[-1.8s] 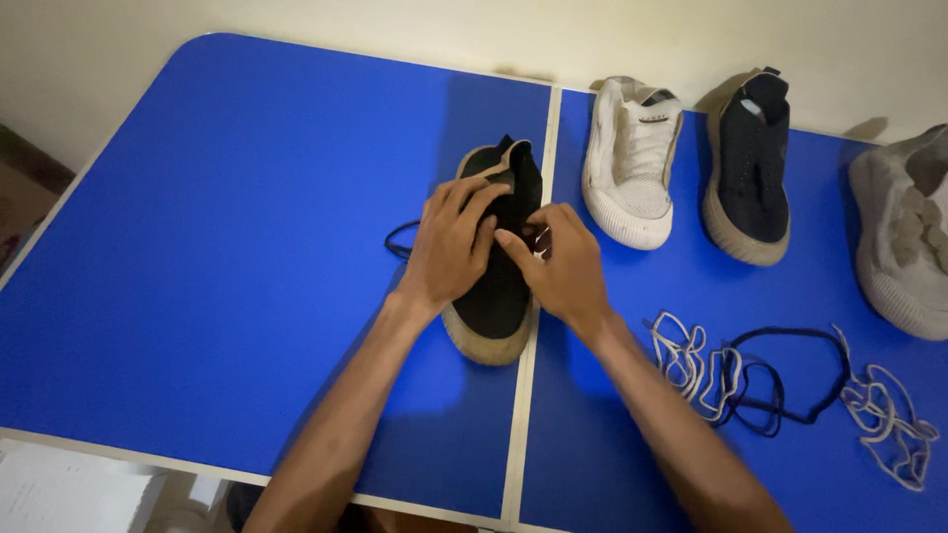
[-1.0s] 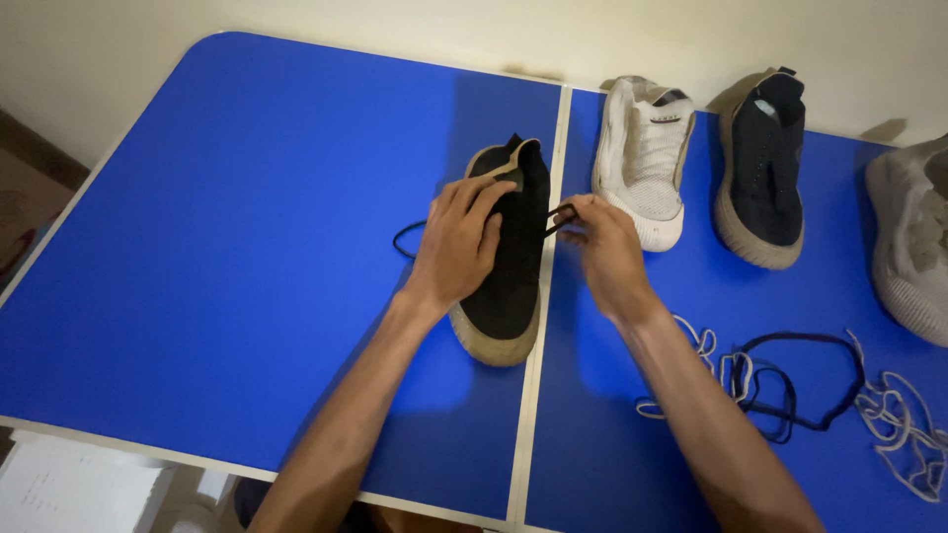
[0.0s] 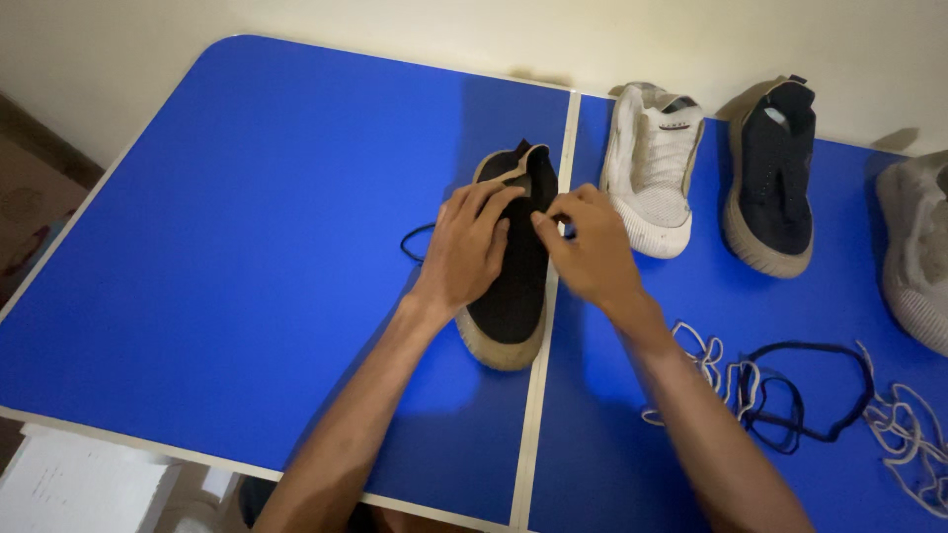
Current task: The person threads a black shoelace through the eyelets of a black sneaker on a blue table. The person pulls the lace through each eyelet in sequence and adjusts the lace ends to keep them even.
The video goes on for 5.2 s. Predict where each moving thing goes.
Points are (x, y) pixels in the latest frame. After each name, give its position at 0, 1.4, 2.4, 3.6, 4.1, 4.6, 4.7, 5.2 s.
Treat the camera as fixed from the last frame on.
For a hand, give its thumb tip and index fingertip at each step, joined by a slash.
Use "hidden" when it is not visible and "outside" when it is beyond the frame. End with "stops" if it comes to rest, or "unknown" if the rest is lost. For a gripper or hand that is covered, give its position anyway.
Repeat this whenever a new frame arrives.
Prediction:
black shoelace: (533, 228) (527, 229) (552, 238) (534, 230) (539, 241) (537, 240) (537, 240) (537, 227)
left hand: (503, 223)/(517, 190) (492, 202)/(495, 193) (487, 198)/(487, 187) (519, 237)/(528, 223) (527, 249)/(533, 241) (528, 238)/(528, 236) (527, 236)/(528, 235) (523, 233)/(528, 220)
right hand: (537, 220)/(549, 223) (533, 228)/(547, 235) (613, 179)/(609, 191) (542, 229)/(563, 226) (557, 226)/(558, 216) stops

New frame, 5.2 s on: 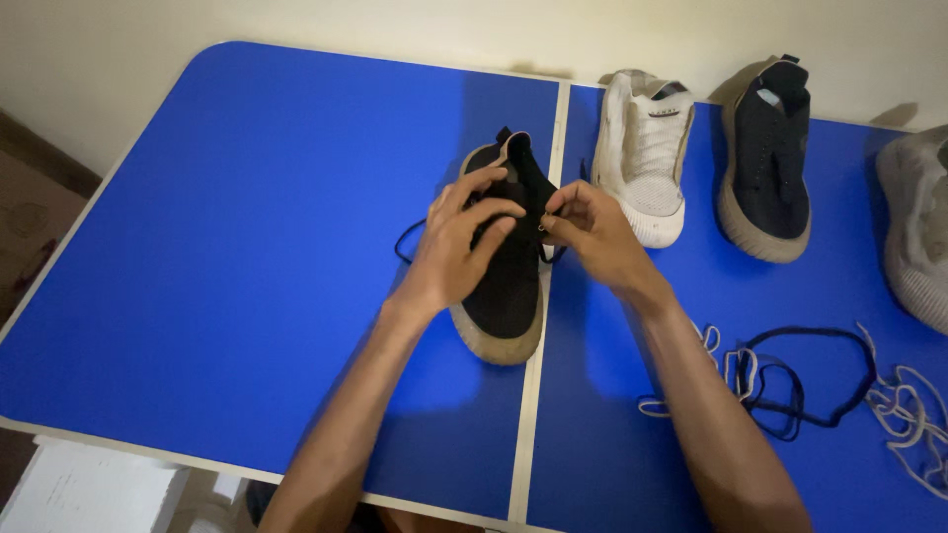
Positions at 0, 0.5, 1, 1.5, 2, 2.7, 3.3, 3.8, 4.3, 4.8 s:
black shoelace: (523, 221) (524, 234) (511, 217) (527, 235) (529, 231) (521, 222) (517, 224) (527, 225) (511, 222) (501, 212)
left hand: (509, 227)/(514, 214) (515, 237)/(514, 230) (495, 211)/(502, 202) (520, 236)/(515, 229) (528, 242)/(519, 222) (507, 229)/(513, 210) (500, 223)/(505, 214) (518, 233)/(519, 211) (496, 214)/(499, 206) (481, 205)/(492, 177)

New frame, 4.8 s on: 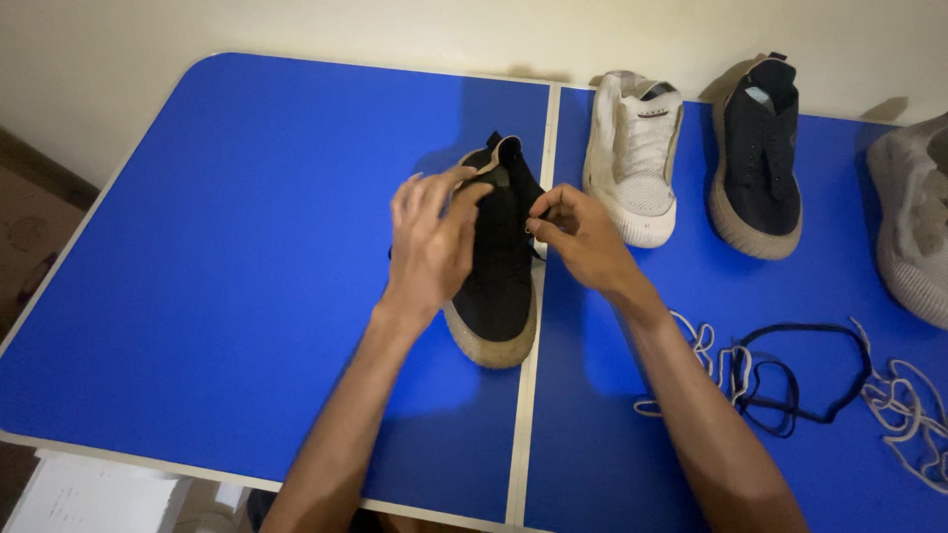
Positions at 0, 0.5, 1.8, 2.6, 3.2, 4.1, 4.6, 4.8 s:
black shoelace: (492, 218) (517, 235) (518, 224) (485, 237) (485, 237) (473, 239) (481, 245) (484, 249)
left hand: (472, 211)/(482, 183) (504, 243)/(507, 233) (508, 234)/(510, 217) (452, 236)/(455, 224) (460, 227)/(454, 199) (462, 225)/(471, 222) (459, 244)/(474, 242) (478, 265)/(474, 250)
right hand: (529, 224)/(534, 217) (528, 225)/(532, 217) (518, 229)/(512, 210) (527, 227)/(534, 182) (493, 244)/(504, 181) (484, 248)/(506, 191) (492, 240)/(511, 194) (496, 238)/(514, 195)

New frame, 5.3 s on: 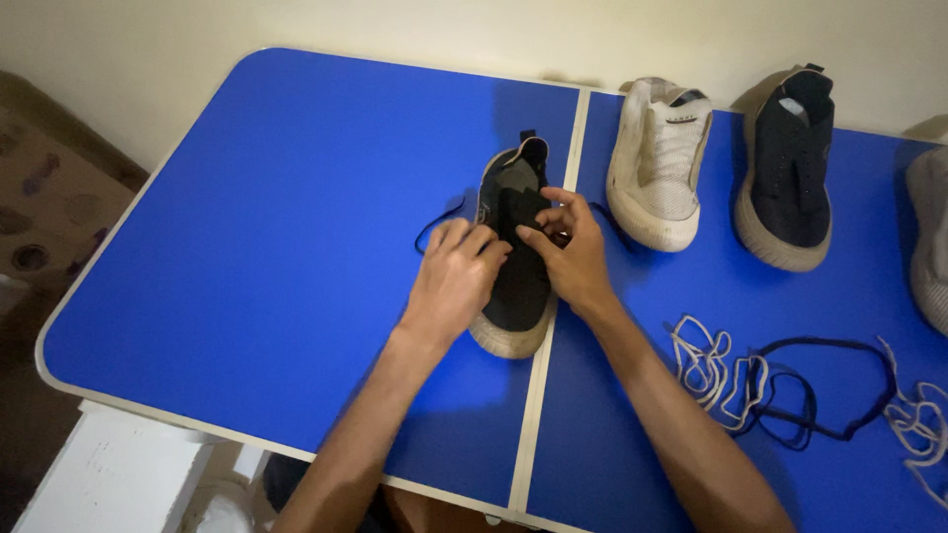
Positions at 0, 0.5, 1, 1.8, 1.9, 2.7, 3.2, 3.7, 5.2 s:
black shoelace: (511, 247) (508, 248) (506, 247) (500, 247) (503, 244) (496, 238) (495, 240) (474, 235) (492, 237)
left hand: (500, 261)/(506, 248) (500, 258)/(499, 251) (493, 260)/(499, 244) (501, 262)/(483, 258) (501, 252)/(481, 254) (481, 246)/(481, 240) (503, 251)/(488, 243) (456, 222)/(461, 223) (490, 240)/(482, 233)
right hand: (521, 233)/(542, 195) (519, 229)/(540, 188) (522, 226)/(538, 182) (559, 199)/(566, 179) (542, 209)/(553, 185) (532, 229)/(545, 179) (533, 226)/(542, 184) (525, 227)/(541, 182) (534, 221)/(541, 184)

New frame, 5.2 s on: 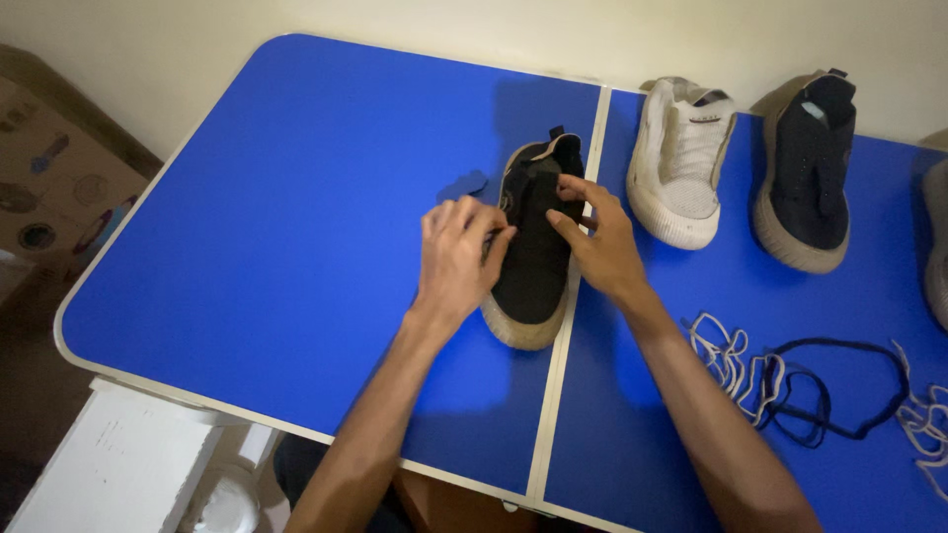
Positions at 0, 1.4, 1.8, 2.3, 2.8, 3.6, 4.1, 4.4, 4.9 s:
black shoelace: (511, 230) (483, 222) (483, 230) (518, 228) (514, 227) (521, 230) (513, 231) (527, 230) (515, 232)
left hand: (508, 232)/(501, 225) (457, 206)/(451, 206) (449, 223)/(449, 207) (508, 248)/(529, 218) (509, 230)/(505, 226) (502, 225)/(495, 220) stops
right hand: (552, 215)/(560, 178) (556, 216)/(560, 181) (556, 217)/(560, 179) (558, 212)/(558, 198) (524, 241)/(521, 225) (528, 235)/(530, 228) (518, 240)/(525, 229) (535, 231)/(533, 232) (519, 240)/(526, 231)

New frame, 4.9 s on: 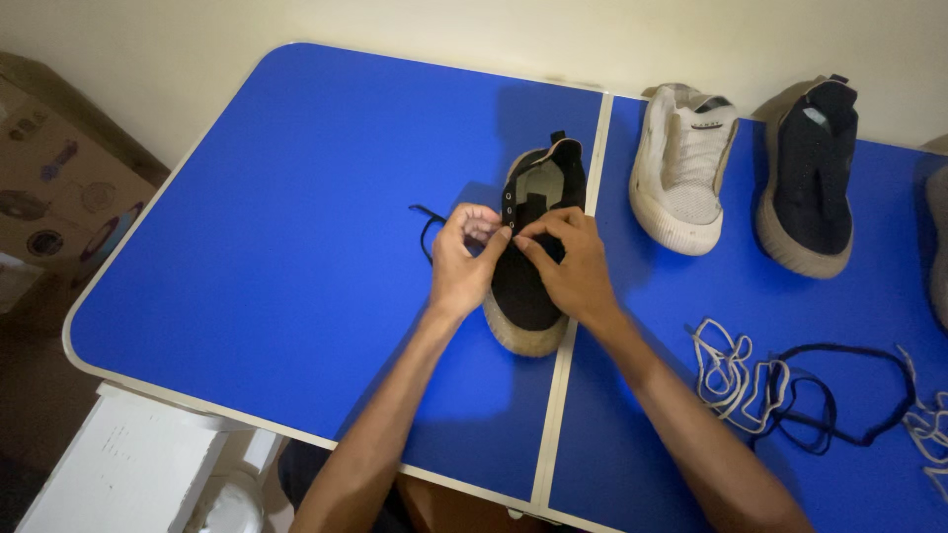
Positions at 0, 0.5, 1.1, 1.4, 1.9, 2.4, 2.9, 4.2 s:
black shoelace: (517, 235) (533, 229) (539, 224) (552, 221) (517, 229) (542, 228) (541, 218) (553, 242)
left hand: (505, 228)/(497, 220) (504, 229)/(495, 219) (505, 229)/(497, 219) (506, 230)/(498, 219) (508, 229)/(500, 219) (506, 229)/(495, 220) (504, 230)/(494, 213) (535, 254)/(546, 228)
right hand: (521, 243)/(527, 235) (546, 224)/(542, 227) (550, 216)/(551, 214) (583, 201)/(567, 210) (521, 247)/(522, 218) (564, 209)/(562, 213) (555, 209)/(552, 207) (565, 249)/(561, 240)

